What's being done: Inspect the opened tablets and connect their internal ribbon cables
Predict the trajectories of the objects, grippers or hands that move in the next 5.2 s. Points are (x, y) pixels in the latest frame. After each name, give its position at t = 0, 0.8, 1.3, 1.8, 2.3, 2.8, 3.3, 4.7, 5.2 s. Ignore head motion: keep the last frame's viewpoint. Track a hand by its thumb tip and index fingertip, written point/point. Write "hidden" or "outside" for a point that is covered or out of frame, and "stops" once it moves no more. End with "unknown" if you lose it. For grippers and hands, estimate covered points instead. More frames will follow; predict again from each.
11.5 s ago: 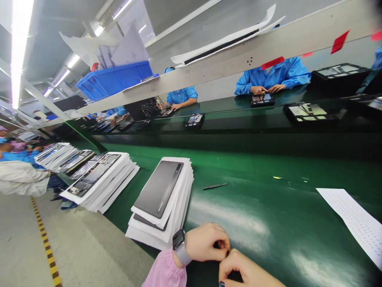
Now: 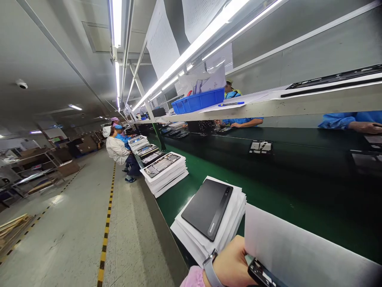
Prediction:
dark grey tablet with blue battery: (269, 277) outside outside outside outside outside outside (315, 236) (290, 249)
white foam sheet: (304, 251) outside outside outside outside outside outside (281, 251) (293, 245)
left hand: outside/(281, 273) (258, 270)/(258, 258) (272, 252)/(268, 246) outside/(292, 286) outside outside outside (268, 237)/(304, 261) (255, 221)/(288, 238)

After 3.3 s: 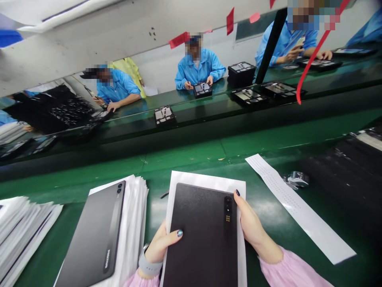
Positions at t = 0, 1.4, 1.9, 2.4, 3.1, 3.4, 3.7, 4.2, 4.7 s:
dark grey tablet with blue battery: (202, 239) (177, 172) (171, 192) (175, 205) (179, 206) (180, 205) (181, 204) (183, 209) (184, 212)
white foam sheet: (204, 232) (166, 201) (172, 188) (176, 208) (180, 209) (181, 208) (184, 209) (186, 215) (187, 217)
left hand: (181, 231)/(186, 218) (153, 203)/(181, 191) (146, 195)/(170, 184) (144, 196)/(168, 190) (150, 200)/(169, 195) (151, 199)/(169, 192) (153, 199)/(170, 194) stops

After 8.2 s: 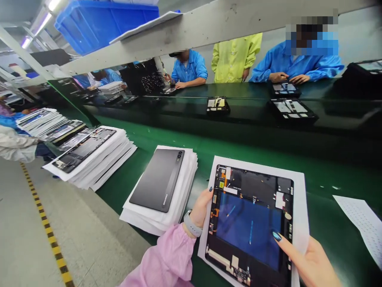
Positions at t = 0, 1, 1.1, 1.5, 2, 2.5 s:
dark grey tablet with blue battery: (249, 226) (256, 237) (256, 237) (251, 234) stops
white foam sheet: (254, 223) (263, 232) (263, 232) (255, 230) (255, 231) (253, 235)

